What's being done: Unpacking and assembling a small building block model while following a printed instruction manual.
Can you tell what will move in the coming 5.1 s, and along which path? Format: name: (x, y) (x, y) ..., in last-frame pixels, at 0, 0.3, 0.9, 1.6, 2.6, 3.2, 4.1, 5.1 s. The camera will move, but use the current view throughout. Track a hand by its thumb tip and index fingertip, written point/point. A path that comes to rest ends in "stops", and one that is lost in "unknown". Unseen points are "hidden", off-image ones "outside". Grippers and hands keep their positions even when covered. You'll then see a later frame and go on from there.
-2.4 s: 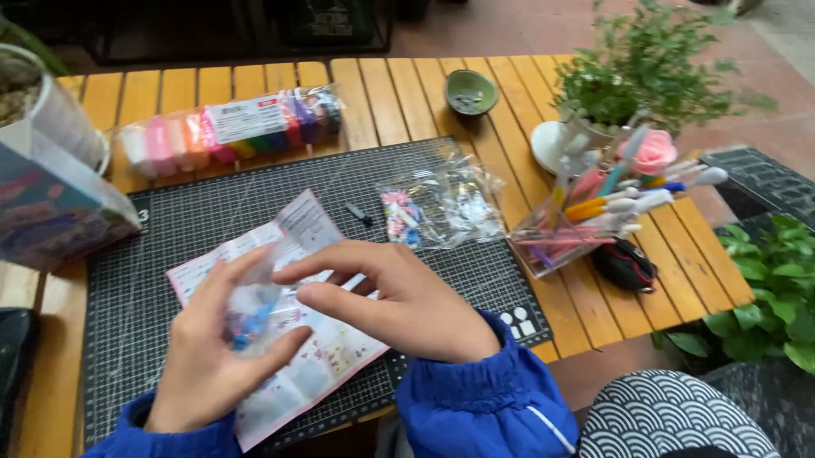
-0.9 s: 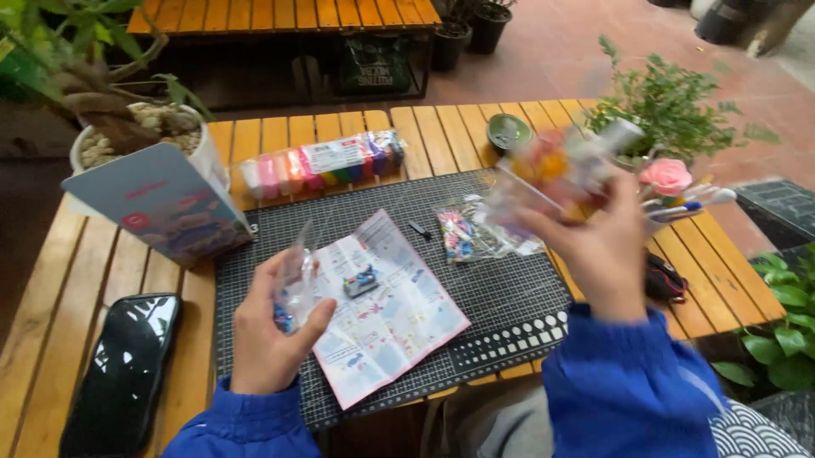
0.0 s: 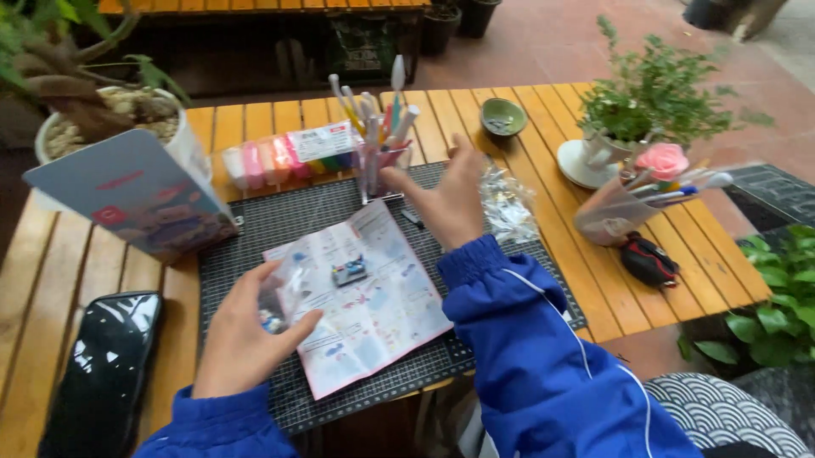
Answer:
clear square holder with sculpting tools: (382, 168) (382, 168) (382, 168) (382, 168) (382, 168) (382, 168) (397, 154) (451, 150)
round pen cup with pink rose: (614, 212) (614, 212) (641, 210) (470, 143) (459, 171) stops
small clear bag of mostly blue blocks: (283, 295) (276, 300) (275, 297) (259, 299) (277, 287) (277, 298) (277, 301) (275, 270)
left hand: (315, 315)/(277, 262) (310, 314)/(269, 266) (312, 311)/(272, 262) (303, 311)/(259, 263) (312, 305)/(279, 250) (310, 318)/(271, 269) (304, 330)/(276, 271) (301, 301)/(271, 249)
right hand: (397, 167)/(460, 130) (624, 196)/(715, 207) (605, 202)/(683, 194) (429, 139)/(475, 118) (476, 163)/(513, 138) (414, 243)/(420, 223) (381, 169)/(403, 143) (417, 178)/(420, 165)

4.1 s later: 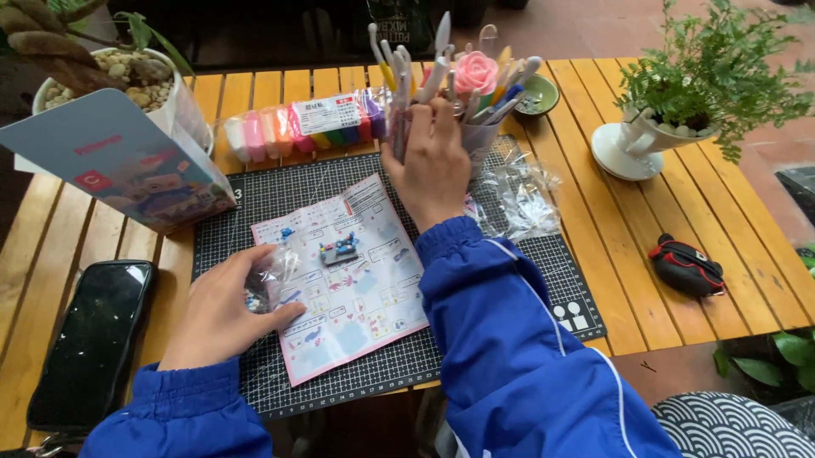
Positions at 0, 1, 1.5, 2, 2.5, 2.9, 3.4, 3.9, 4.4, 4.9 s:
clear square holder with sculpting tools: (410, 131) (469, 127) stops
small clear bag of mostly blue blocks: (270, 280) (270, 248) (235, 246) (217, 260) (259, 267) (389, 231) (395, 211) (405, 223) (398, 226) (401, 220)
pink-edged instruction sheet: (344, 282) (344, 282) (329, 224) (303, 239) (282, 247) stops
partly built block model on gray base: (339, 252) (339, 252) (330, 204) (299, 222) (291, 226) stops
clear bag of pink and white blocks: (516, 197) (516, 197) (516, 197) (516, 197) (520, 202) (563, 220) stops
left hand: (296, 312)/(271, 249) (294, 283)/(267, 225) (281, 261)/(235, 202) (259, 281)/(212, 220) (295, 290)/(258, 227) (400, 273)/(376, 207) (413, 241)/(381, 183) (408, 253)/(395, 199) (405, 253)/(394, 205) (409, 243)/(386, 206)
right hand: (389, 146)/(414, 118) (422, 156)/(425, 141) (360, 282)/(356, 251) (318, 312)/(315, 276) (438, 222)/(433, 202) (467, 205)/(462, 198) (414, 228)/(423, 205) (426, 217)/(430, 224) (419, 240)/(415, 236) (449, 242)/(434, 203)

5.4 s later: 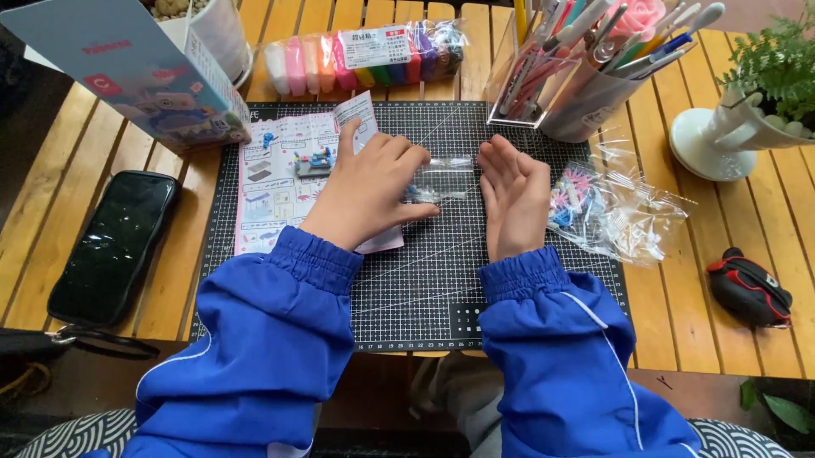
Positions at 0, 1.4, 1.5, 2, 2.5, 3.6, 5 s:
small clear bag of mostly blue blocks: (439, 179) (506, 202) hidden hidden hidden hidden hidden
left hand: (436, 209)/(424, 163) (520, 245)/(511, 145) (587, 327)/(614, 229) outside outside outside outside
right hand: (521, 159)/(494, 135) outside outside outside outside outside outside

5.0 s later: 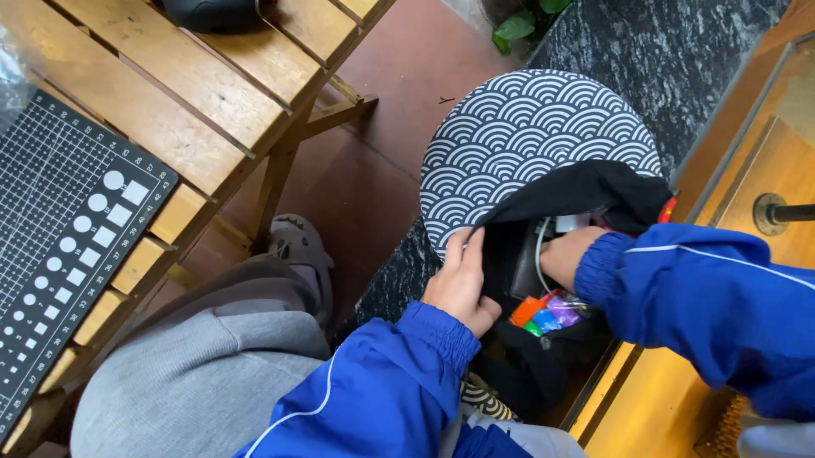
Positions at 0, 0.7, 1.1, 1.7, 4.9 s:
black fabric bag: (554, 267) (544, 231) (576, 267) (576, 267) hidden
left hand: (484, 301)/(478, 228) (470, 262)/(484, 197) (444, 248)/(448, 185) unknown
right hand: (551, 259)/(549, 266) (535, 240)/(534, 237) (447, 240)/(456, 239) outside outside

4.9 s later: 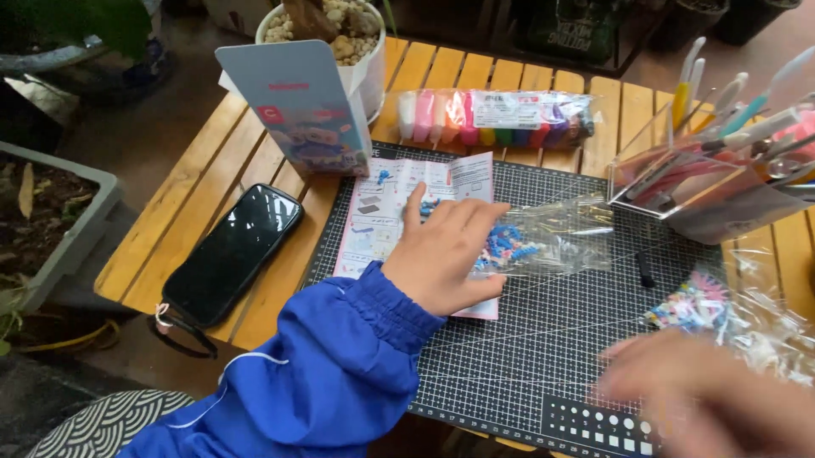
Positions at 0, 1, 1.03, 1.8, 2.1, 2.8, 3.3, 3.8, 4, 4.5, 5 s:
small clear bag of mostly blue blocks: (535, 242) (541, 253) (542, 254) (550, 253) (551, 252) (561, 250) (563, 248) stops
left hand: (501, 277)/(504, 211) (493, 268)/(523, 217) (493, 268)/(524, 216) (507, 274)/(544, 203) (513, 272)/(543, 203) (520, 264)/(552, 206) (521, 259)/(557, 206) (529, 256)/(575, 210) (524, 255)/(579, 213) (533, 255)/(578, 211) (538, 256)/(580, 203)
right hand: (642, 395)/(613, 396) (664, 254)/(615, 225) (664, 254)/(616, 225) (688, 259)/(630, 230) (689, 259)/(631, 228) (690, 258)/(631, 230) (692, 258)/(633, 231) (695, 258)/(637, 232) (696, 259)/(637, 232) (695, 259)/(638, 234) (714, 284)/(672, 244)

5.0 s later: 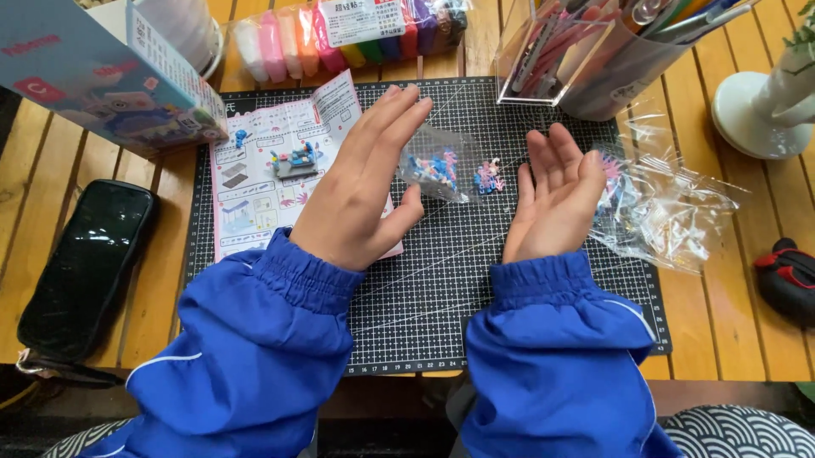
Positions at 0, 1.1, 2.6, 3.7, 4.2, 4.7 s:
small clear bag of mostly blue blocks: (436, 165) (466, 175) (465, 172) (443, 161) (439, 151) (444, 151)
left hand: (412, 179)/(427, 105) (426, 176)/(470, 115) (423, 177)/(464, 117) (406, 163)/(414, 139) (396, 146)/(402, 139) (389, 133)/(396, 146)
right hand: (597, 159)/(556, 127) (539, 146)/(516, 116) (535, 148)/(514, 116) (542, 150)/(516, 119) (576, 157)/(539, 123) (570, 151)/(537, 124)

